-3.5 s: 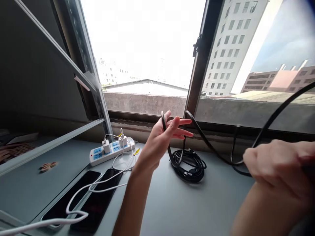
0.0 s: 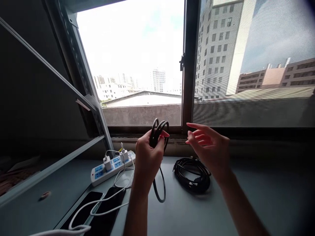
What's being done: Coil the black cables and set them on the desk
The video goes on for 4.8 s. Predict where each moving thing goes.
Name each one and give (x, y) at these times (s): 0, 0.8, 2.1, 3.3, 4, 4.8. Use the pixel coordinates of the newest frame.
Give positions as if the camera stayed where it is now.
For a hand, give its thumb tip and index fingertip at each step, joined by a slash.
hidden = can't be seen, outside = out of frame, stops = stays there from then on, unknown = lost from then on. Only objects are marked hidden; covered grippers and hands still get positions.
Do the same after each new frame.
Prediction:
black HDMI cable: (159, 147) (169, 154) (186, 160) (203, 127) (189, 143) (196, 152)
left hand: (166, 136)/(168, 137) (169, 136)/(169, 131) (172, 131)/(164, 151) (188, 138)/(194, 161) (171, 128)/(170, 134) (178, 134)/(180, 141)
right hand: (189, 133)/(187, 125) (175, 138)/(176, 142) (190, 140)/(189, 141) (230, 122)/(224, 121) (201, 133)/(199, 128) (205, 133)/(204, 123)

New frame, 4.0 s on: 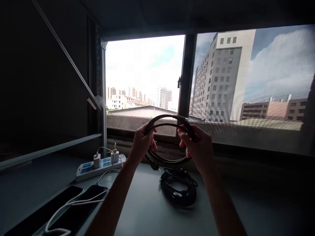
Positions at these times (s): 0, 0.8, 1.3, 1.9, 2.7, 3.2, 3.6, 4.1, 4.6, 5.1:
black HDMI cable: (170, 140) (174, 146) (171, 151) (169, 147) (188, 149) (175, 149) (176, 155) (186, 159) (179, 181) (180, 181)
left hand: (157, 125)/(155, 132) (162, 131)/(163, 138) (165, 131)/(163, 131) (165, 132)/(165, 139) (173, 134)/(170, 146) (165, 128)/(160, 142) (168, 133)/(166, 143) (171, 159)/(170, 153) (171, 177)/(167, 172) (170, 178)/(162, 164)
right hand: (179, 131)/(179, 128) (181, 130)/(180, 121) (180, 130)/(177, 126) (177, 135)/(180, 139) (182, 139)/(196, 159) (174, 141)/(174, 124) (177, 137)/(176, 130) (191, 146)/(189, 141) (190, 176)/(187, 168) (192, 173)/(190, 169)

